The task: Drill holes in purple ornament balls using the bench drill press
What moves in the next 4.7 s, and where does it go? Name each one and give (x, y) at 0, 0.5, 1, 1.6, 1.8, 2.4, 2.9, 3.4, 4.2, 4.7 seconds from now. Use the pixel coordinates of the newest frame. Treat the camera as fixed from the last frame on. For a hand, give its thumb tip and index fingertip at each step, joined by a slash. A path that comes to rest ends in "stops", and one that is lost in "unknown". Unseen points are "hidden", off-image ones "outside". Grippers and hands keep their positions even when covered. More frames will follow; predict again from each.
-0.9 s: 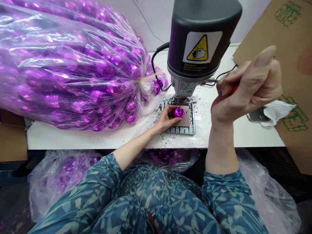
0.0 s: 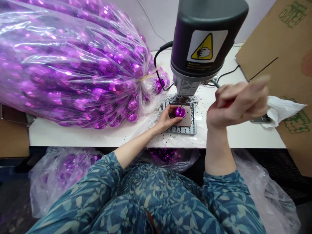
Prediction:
red-handled drill press lever: (227, 102) (237, 67) (236, 69) (237, 71) (238, 71) (237, 72) (237, 65) (230, 91) (221, 102) (237, 62)
purple ornament ball: (180, 112) (168, 158) hidden hidden hidden hidden hidden hidden hidden hidden
purple ornament ball: hidden hidden hidden (167, 107) (172, 107) (174, 109) (179, 112) (180, 113) (181, 112) (174, 154)
left hand: (185, 118)/(178, 108) (171, 165)/(174, 155) (163, 89)/(164, 86) (165, 104)/(166, 103) (172, 107)/(170, 104) (177, 110)/(172, 105) (181, 116)/(177, 107) (182, 118)/(179, 108) (183, 118)/(179, 107) (176, 165)/(179, 152)
right hand: (254, 79)/(220, 97) (286, 8)/(242, 56) (290, 14)/(234, 58) (290, 20)/(234, 60) (286, 23)/(236, 61) (289, 21)/(232, 62) outside/(235, 39) (271, 59)/(226, 87) (249, 94)/(220, 103) outside/(239, 52)

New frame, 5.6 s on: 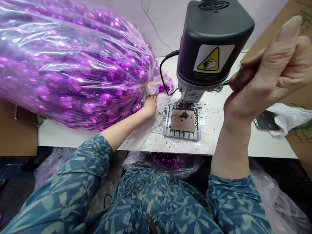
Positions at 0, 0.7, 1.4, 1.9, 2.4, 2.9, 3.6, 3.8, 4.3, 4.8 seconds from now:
red-handled drill press lever: (242, 78) (243, 79) (243, 80) (243, 81) (240, 91) (234, 108) (244, 77) (244, 76) (244, 78) (245, 80)
purple ornament ball: hidden (169, 112) (180, 113) (184, 117) (183, 118) (184, 118) (181, 121) (179, 157) hidden hidden
left hand: (157, 107)/(158, 103) (166, 106)/(170, 108) (181, 118)/(177, 109) (187, 124)/(183, 112) (187, 125)/(183, 113) (188, 125)/(183, 113) (185, 128)/(179, 117) (181, 166)/(184, 155) (164, 99)/(169, 96) (160, 96)/(161, 90)
right hand: (297, 25)/(248, 67) (296, 32)/(241, 70) (298, 32)/(246, 69) (294, 36)/(243, 71) (293, 58)/(239, 87) (265, 97)/(228, 106) (303, 19)/(244, 68) (303, 20)/(250, 65) (300, 28)/(242, 70) (300, 30)/(241, 73)

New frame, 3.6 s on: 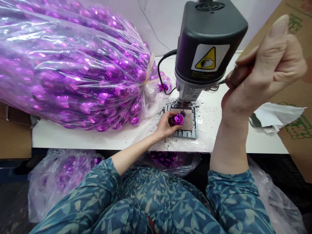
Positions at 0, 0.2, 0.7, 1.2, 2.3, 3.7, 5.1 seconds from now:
red-handled drill press lever: (239, 75) (239, 74) (239, 76) (239, 78) (239, 82) (229, 103) (238, 81)
purple ornament ball: (179, 120) (178, 155) hidden hidden hidden hidden hidden
purple ornament ball: hidden hidden hidden (158, 87) (175, 114) (182, 116) (171, 161)
left hand: (183, 127)/(177, 116) (180, 163)/(182, 152) (162, 98)/(167, 95) (158, 95)/(159, 89) (178, 118)/(175, 108) (185, 122)/(180, 111) (178, 159)/(175, 153)
right hand: (291, 20)/(239, 66) (292, 21)/(244, 64) (290, 28)/(237, 68) (289, 31)/(236, 71) (287, 41)/(236, 74) (264, 88)/(229, 105) (286, 35)/(236, 72)

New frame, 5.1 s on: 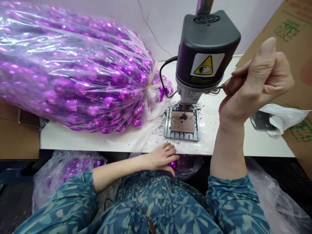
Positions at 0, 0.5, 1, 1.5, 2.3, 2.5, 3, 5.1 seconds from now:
red-handled drill press lever: (234, 84) (235, 85) (235, 88) (234, 89) (234, 90) (234, 93) (225, 107) (236, 83)
purple ornament ball: hidden hidden (163, 103) (174, 116) (183, 119) (184, 119) (184, 119) hidden
left hand: (180, 162)/(177, 155) (161, 95)/(163, 91) (166, 106)/(165, 100) (175, 116)/(169, 112) (186, 125)/(181, 115) stops
right hand: (274, 45)/(233, 77) (275, 49)/(231, 81) (273, 53)/(230, 83) (273, 56)/(231, 84) (271, 58)/(231, 84) (270, 62)/(230, 89) (254, 97)/(225, 110) (276, 43)/(231, 77)

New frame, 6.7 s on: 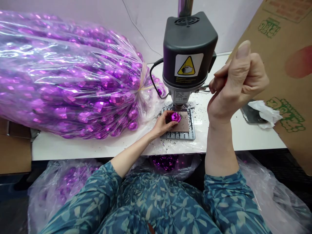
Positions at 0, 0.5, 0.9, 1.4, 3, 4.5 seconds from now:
red-handled drill press lever: (219, 84) (218, 90) (216, 106) (209, 109) (220, 81) (220, 87)
purple ornament ball: hidden hidden hidden hidden (159, 97) (178, 119)
left hand: (178, 122)/(174, 113) (181, 124)/(177, 113) (181, 124)/(176, 113) (182, 124)/(177, 114) (164, 97)/(162, 94) (181, 124)/(177, 113)
right hand: (251, 45)/(217, 79) (248, 55)/(218, 87) (245, 91)/(208, 105) (225, 111)/(204, 115) (249, 42)/(215, 77) (248, 50)/(219, 83)

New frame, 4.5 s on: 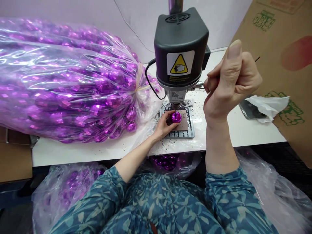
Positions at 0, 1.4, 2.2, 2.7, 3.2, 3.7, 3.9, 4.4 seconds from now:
red-handled drill press lever: (214, 84) (211, 71) (213, 73) (214, 74) (213, 74) (213, 75) (213, 75) (213, 80)
purple ornament ball: (176, 118) (174, 124) hidden hidden hidden hidden hidden hidden
purple ornament ball: hidden hidden hidden (154, 95) (161, 114) (171, 115) (174, 117) (176, 117)
left hand: (179, 123)/(175, 112) (177, 131)/(175, 120) (156, 97)/(157, 95) (159, 97)/(157, 94) (158, 111)/(158, 109) (172, 119)/(167, 111) (176, 122)/(170, 113) (181, 123)/(174, 113)
right hand: (238, 45)/(213, 80) (234, 17)/(212, 62) (238, 24)/(211, 67) (240, 26)/(210, 68) (240, 27)/(212, 68) (244, 28)/(214, 70) (246, 32)/(215, 70) (239, 34)/(214, 74)

